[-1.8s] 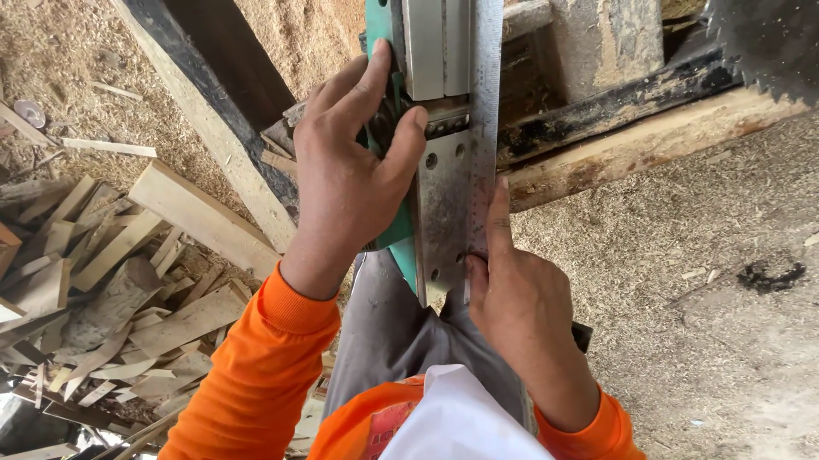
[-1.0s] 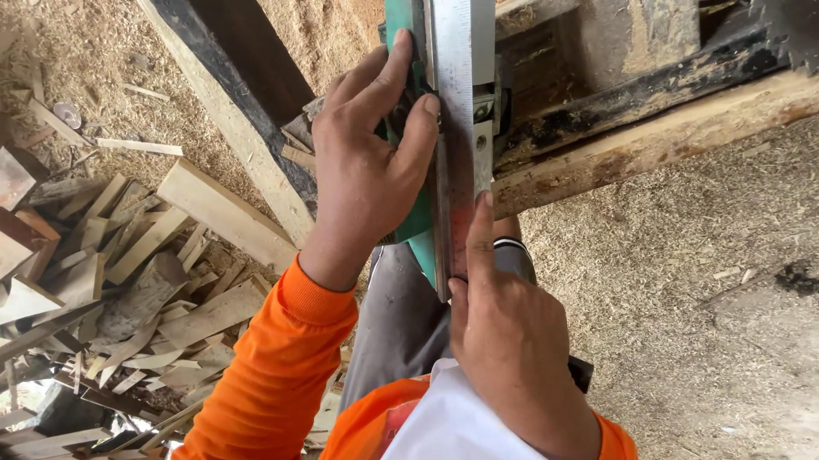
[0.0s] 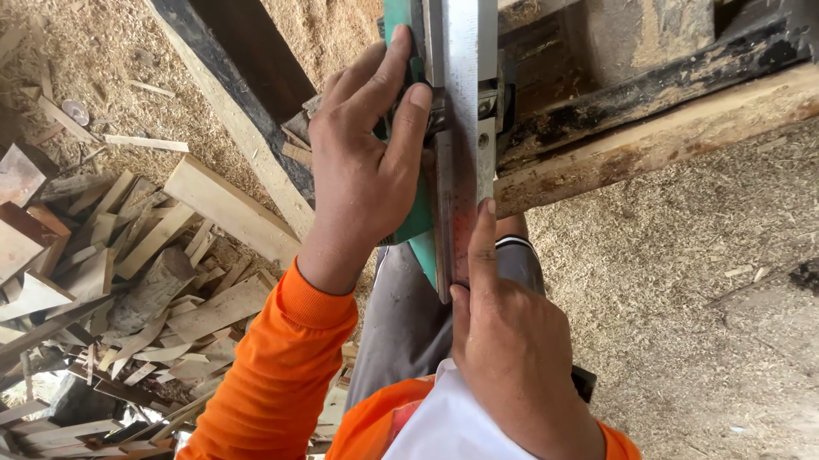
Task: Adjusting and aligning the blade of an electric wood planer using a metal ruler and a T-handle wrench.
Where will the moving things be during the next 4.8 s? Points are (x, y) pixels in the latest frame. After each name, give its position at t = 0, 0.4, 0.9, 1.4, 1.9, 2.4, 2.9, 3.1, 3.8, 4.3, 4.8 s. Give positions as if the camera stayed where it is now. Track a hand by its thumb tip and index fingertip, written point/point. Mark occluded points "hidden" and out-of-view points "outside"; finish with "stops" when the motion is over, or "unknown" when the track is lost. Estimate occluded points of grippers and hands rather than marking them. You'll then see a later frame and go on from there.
green electric wood planer: (439, 134) (429, 134) (422, 136) (436, 141) (419, 139) (418, 143) (444, 135) (449, 136) (448, 139) (447, 136) (420, 145)
metal square ruler with black handle: (462, 134) (445, 129) (432, 130) (465, 131) (433, 137) (427, 138) (642, 127) (730, 115) (720, 29) (729, 22) (596, 164)
left hand: (420, 96)/(399, 37) (403, 96)/(390, 41) (415, 108)/(386, 43) (423, 112)/(394, 44) (401, 98)/(385, 41) (407, 113)/(384, 43) (426, 110)/(396, 40) (427, 113)/(401, 42) (424, 115)/(400, 45) (418, 133)/(400, 34) (414, 127)/(383, 36)
right hand: (453, 296)/(490, 199) (448, 270)/(487, 164) (444, 265)/(486, 161) (456, 265)/(497, 166) (437, 285)/(479, 179) (438, 283)/(482, 180) (552, 224)/(629, 153) (593, 147)/(622, 127) (576, 67)/(602, 71) (605, 77)/(626, 78) (695, 286)/(691, 208)

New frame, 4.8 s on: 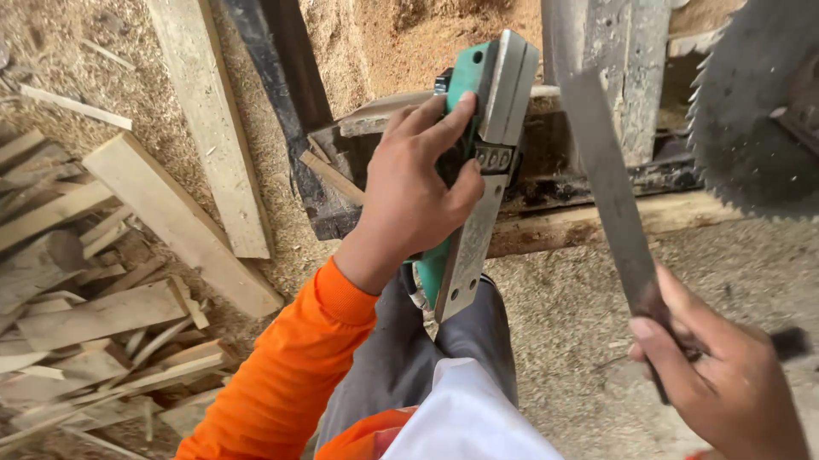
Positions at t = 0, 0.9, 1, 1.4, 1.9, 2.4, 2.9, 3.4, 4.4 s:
green electric wood planer: (471, 181) (460, 175) (464, 174) (474, 180) (470, 220) (465, 232) (480, 201) (476, 189) (472, 184)
metal square ruler with black handle: (621, 224) (621, 123) (621, 112) (622, 69) (599, 120) stops
black T-handle wrench: (801, 130) (801, 130) (801, 130) (801, 130) outside outside (610, 248) (544, 229) (538, 217)
left hand: (470, 166)/(466, 92) (469, 153)/(462, 82) (470, 152)/(462, 81) (468, 157)/(463, 89) (467, 182)/(445, 100) (462, 203)/(432, 127) (470, 169)/(460, 94) stops

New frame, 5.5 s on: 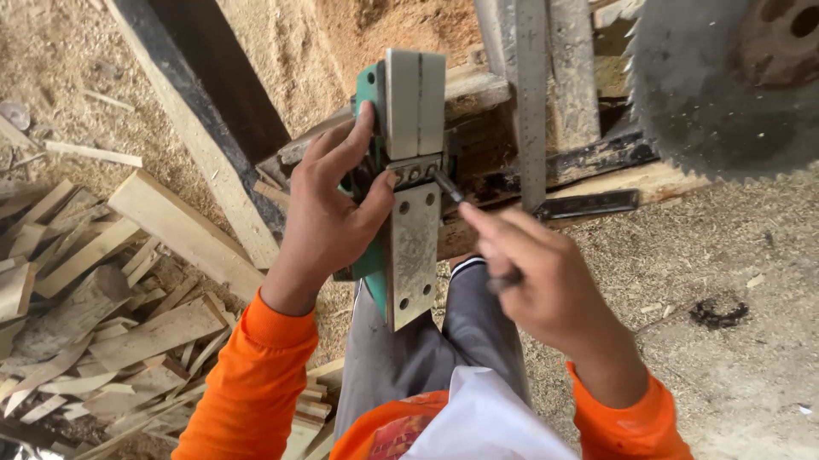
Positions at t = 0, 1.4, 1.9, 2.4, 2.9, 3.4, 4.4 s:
green electric wood planer: (403, 194) (430, 174) (431, 172) (431, 173) (434, 175) (437, 177) (395, 186)
metal square ruler with black handle: (532, 89) (532, 89) (532, 89) (532, 89) (532, 89) (532, 89) (550, 170)
black T-handle wrench: (473, 220) hidden hidden hidden (764, 77) stops
left hand: (387, 182)/(372, 104) (404, 168)/(403, 160) (401, 173)/(406, 158) (406, 171)/(411, 155) (409, 173)/(413, 160) (409, 180)/(418, 170) (388, 173)/(358, 114)
right hand: (506, 245)/(473, 211) (474, 166)/(461, 150) (474, 165)/(461, 150) (475, 167)/(462, 150) (473, 165)/(463, 154) (479, 168)/(469, 154) (592, 228)/(589, 165)

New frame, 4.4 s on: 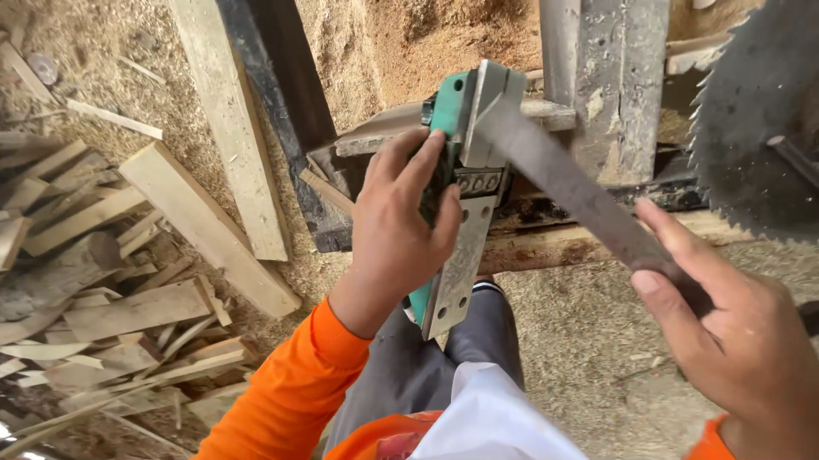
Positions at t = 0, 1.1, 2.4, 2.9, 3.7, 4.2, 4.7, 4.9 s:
green electric wood planer: (458, 204) (443, 201) (454, 202) (484, 213) (495, 215) (499, 222) (493, 209) (493, 208)
metal square ruler with black handle: (601, 215) (605, 218) (731, 134) (743, 238) (714, 237) (677, 182) (540, 200) (528, 204)
left hand: (452, 190)/(438, 129) (452, 187)/(434, 130) (456, 191)/(439, 136) (471, 217)/(475, 190) (476, 227)/(482, 190) (491, 199)/(474, 158) (486, 183)/(469, 120) (492, 177)/(468, 120)
right hand: (638, 277)/(645, 217) (690, 267)/(671, 202) (719, 253)/(702, 267) (629, 223)/(606, 220) (576, 193)/(561, 185) (579, 250)/(594, 233) (503, 296)/(549, 234) (493, 302)/(538, 237)

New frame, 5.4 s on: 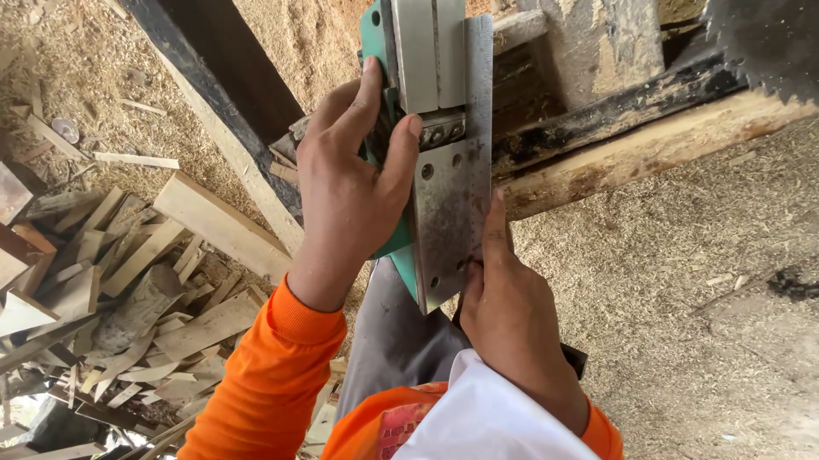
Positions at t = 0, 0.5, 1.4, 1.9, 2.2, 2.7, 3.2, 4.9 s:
metal square ruler with black handle: (477, 151) (479, 148) (520, 224) (518, 223) (524, 221) (517, 228) (519, 223) (588, 43)
left hand: (411, 123)/(373, 61) (409, 135)/(373, 58) (421, 170)/(406, 128) (423, 176)/(412, 134) (425, 183)/(416, 140) (423, 187)/(419, 141) (413, 148)/(414, 131) (401, 144)/(345, 67)
right hand: (474, 273)/(513, 195) (472, 270)/(509, 190) (526, 320)/(539, 246) (533, 326)/(537, 255) (538, 325)/(540, 251) (533, 329)/(526, 258) (524, 324)/(530, 250) unknown

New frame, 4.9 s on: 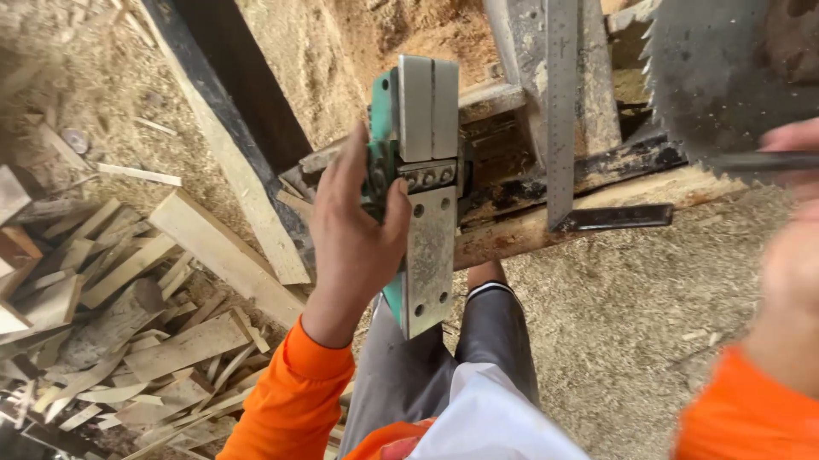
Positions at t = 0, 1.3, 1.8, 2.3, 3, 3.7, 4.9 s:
metal square ruler with black handle: (561, 109) (561, 109) (561, 109) (561, 109) (561, 109) (547, 103) (634, 184)
black T-handle wrench: hidden (506, 203) (495, 200) (476, 201) (794, 91) outside hidden
left hand: (394, 184)/(351, 119) (387, 187)/(358, 124) (388, 185)/(357, 120) (387, 185)/(355, 118) (387, 178)/(353, 125) (401, 184)/(368, 123) (402, 181)/(372, 122)

